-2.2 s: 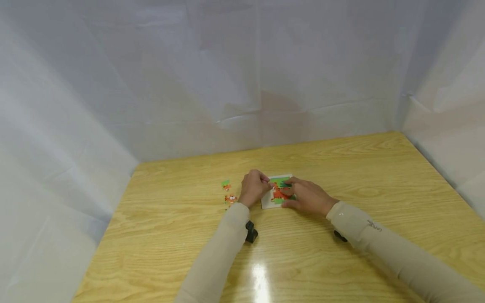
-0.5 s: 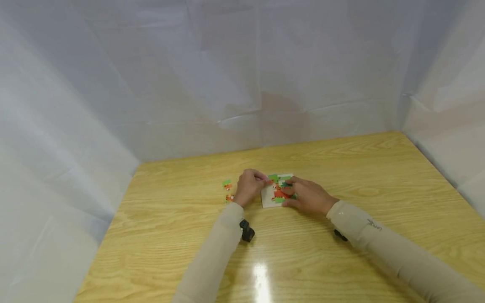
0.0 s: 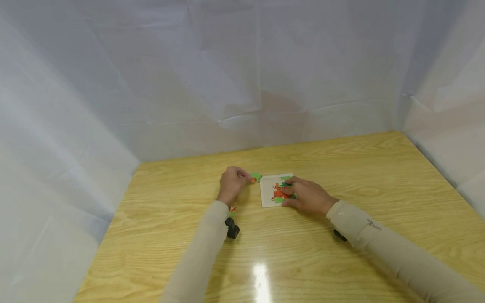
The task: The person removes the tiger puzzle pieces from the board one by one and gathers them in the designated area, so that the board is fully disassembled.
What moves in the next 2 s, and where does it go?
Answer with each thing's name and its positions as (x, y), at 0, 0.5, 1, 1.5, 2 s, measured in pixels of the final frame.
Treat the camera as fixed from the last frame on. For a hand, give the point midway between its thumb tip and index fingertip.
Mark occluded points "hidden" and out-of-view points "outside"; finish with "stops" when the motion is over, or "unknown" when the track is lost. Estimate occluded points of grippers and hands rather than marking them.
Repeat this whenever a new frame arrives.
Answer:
green puzzle piece with tiger ear: (256, 177) (245, 179) (244, 181) (247, 180) hidden
left hand: (244, 178) (233, 178) (233, 180) (240, 177) (258, 181)

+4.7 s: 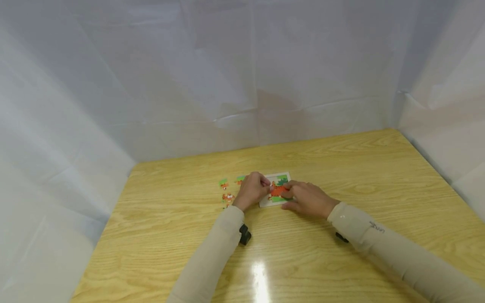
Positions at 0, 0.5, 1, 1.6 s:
orange puzzle piece with tiger torso: (275, 189) (275, 188) (275, 187) (261, 183)
left hand: (265, 185) (265, 185) (264, 184) (251, 179)

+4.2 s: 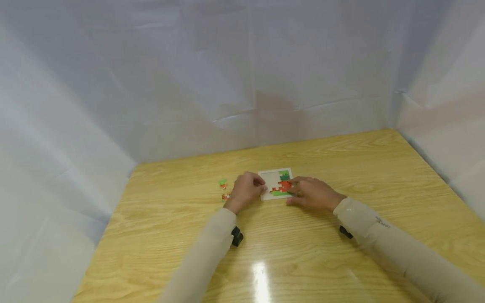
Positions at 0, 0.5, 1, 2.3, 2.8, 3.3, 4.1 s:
green puzzle piece with tiger legs: (277, 192) (278, 192) (278, 192) (258, 190) (247, 197) (244, 206) (246, 207)
left hand: (259, 185) (267, 190) (267, 190) (247, 187) (236, 193) (233, 202) (236, 201)

